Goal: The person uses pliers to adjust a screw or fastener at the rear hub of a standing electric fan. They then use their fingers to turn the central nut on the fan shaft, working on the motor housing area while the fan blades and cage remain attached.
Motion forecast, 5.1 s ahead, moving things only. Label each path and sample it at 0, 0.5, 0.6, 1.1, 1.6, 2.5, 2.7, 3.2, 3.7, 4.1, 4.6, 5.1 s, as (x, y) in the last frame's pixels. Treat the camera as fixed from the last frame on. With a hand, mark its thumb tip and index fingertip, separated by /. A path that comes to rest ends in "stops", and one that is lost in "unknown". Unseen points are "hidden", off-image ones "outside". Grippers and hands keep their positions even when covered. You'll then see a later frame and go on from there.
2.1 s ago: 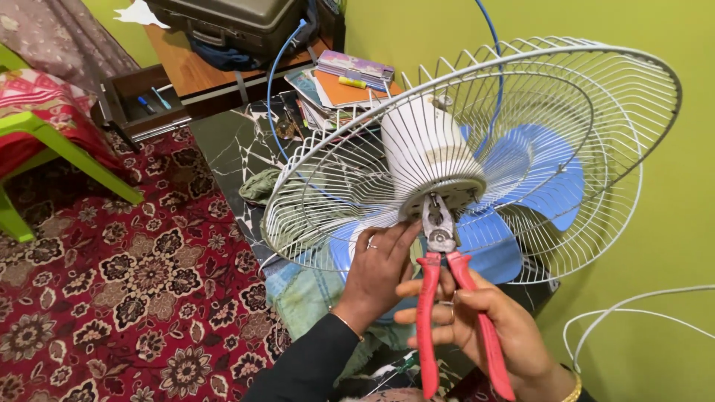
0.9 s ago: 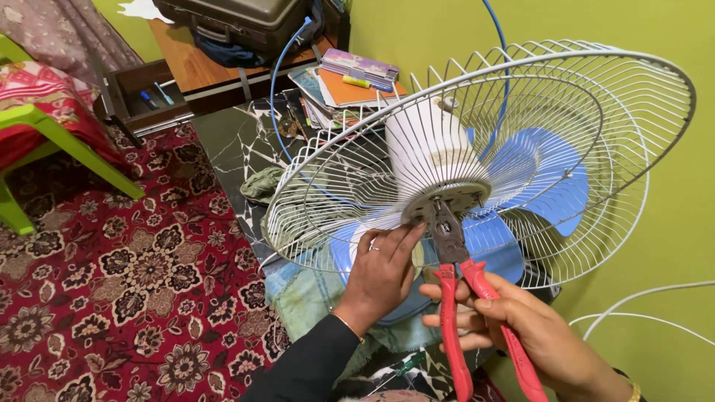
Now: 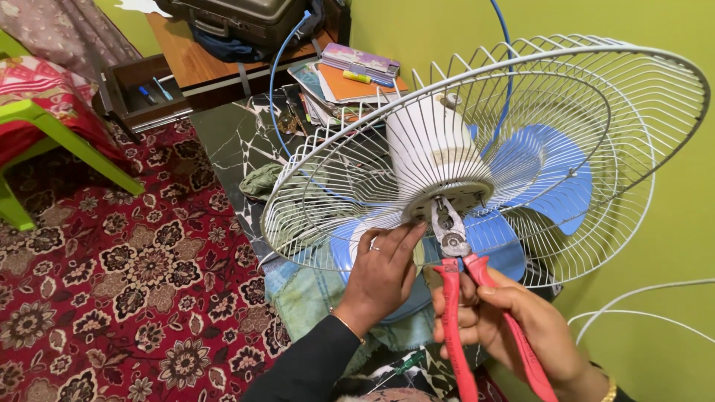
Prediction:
right hand: (484, 287)/(441, 273) (496, 285)/(452, 266) (489, 283)/(438, 272) (474, 287)/(433, 268) (478, 287)/(438, 276) (471, 287)/(430, 271) (477, 285)/(437, 272) (480, 283)/(439, 275) (484, 283)/(459, 290) (476, 287)/(435, 269) (475, 322)/(446, 262) (489, 313)/(453, 265)

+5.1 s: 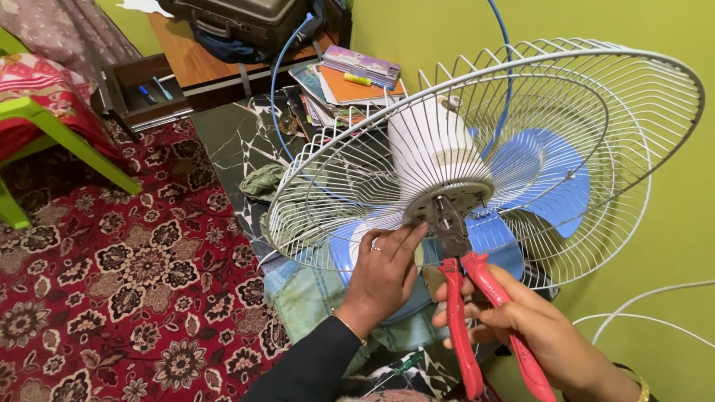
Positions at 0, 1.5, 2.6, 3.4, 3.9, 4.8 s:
red-handled pliers: (464, 271) (463, 273) (469, 295) (445, 339) (452, 336) (452, 336)
right hand: (490, 311)/(454, 264) (483, 304)/(445, 266) (494, 342)/(454, 297) (439, 357)/(424, 334) (467, 328)/(463, 316) (474, 311)/(475, 301)

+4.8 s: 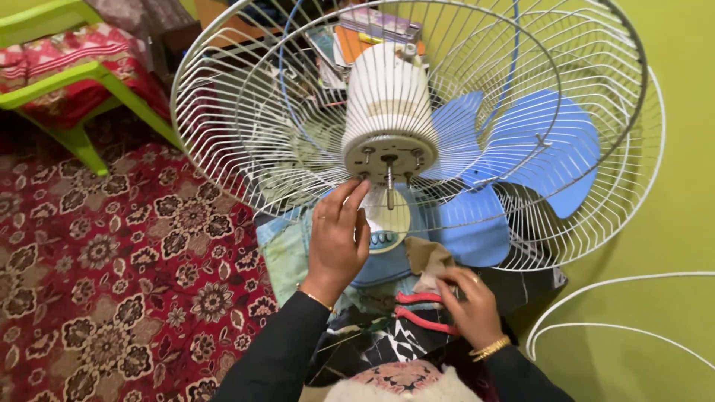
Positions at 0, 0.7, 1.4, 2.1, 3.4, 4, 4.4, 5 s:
small metal screw: (418, 156) (418, 156) (408, 159) (406, 157) (404, 159) (401, 158) (402, 159) (410, 154)
left hand: (362, 217)/(363, 183) (353, 222)/(357, 181) (342, 236)/(351, 201) (340, 193)/(354, 153) (343, 194)/(352, 155) (348, 196)/(353, 155) stops
right hand: (442, 284)/(445, 274) (409, 199)/(417, 189) (411, 177)/(418, 170) (407, 171)/(419, 163) (405, 172)/(417, 165) (403, 170)/(413, 163) (405, 167)/(417, 167) (412, 160)/(411, 183)

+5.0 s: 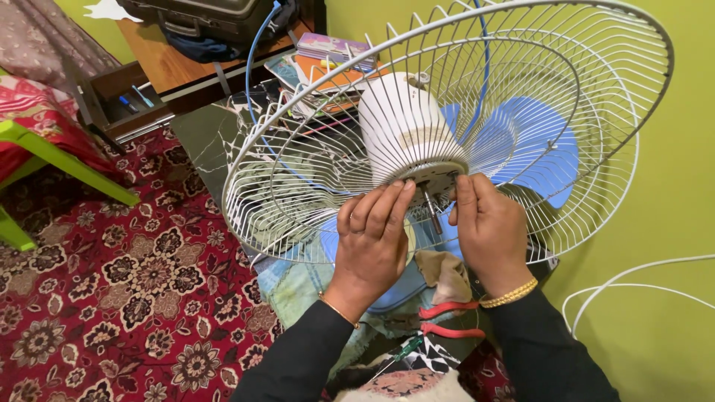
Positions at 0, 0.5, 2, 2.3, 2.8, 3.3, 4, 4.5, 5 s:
left hand: (397, 225)/(409, 186) (397, 225)/(408, 185) (397, 223)/(407, 183) (396, 223)/(408, 185) (396, 223)/(406, 185) (398, 224)/(407, 184) (401, 225)/(411, 183) (398, 238)/(410, 199) (421, 258)/(438, 211)
right hand: (460, 180)/(457, 201) (446, 195)/(458, 197) (453, 193)/(463, 183) (452, 188)/(465, 182) (454, 184)/(462, 188) (445, 191)/(462, 178) (452, 189)/(465, 181) (455, 184)/(468, 182) (459, 180)/(467, 178)

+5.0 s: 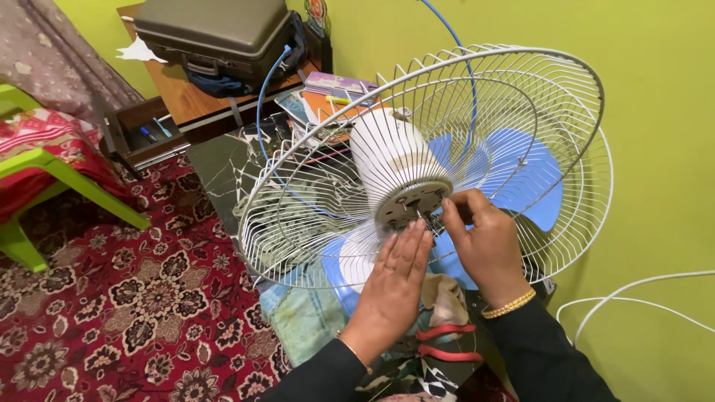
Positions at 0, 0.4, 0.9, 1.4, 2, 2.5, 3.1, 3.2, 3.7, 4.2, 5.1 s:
left hand: (412, 277)/(425, 233) (418, 280)/(431, 235) (424, 278)/(434, 236) (431, 269)/(437, 236) stops

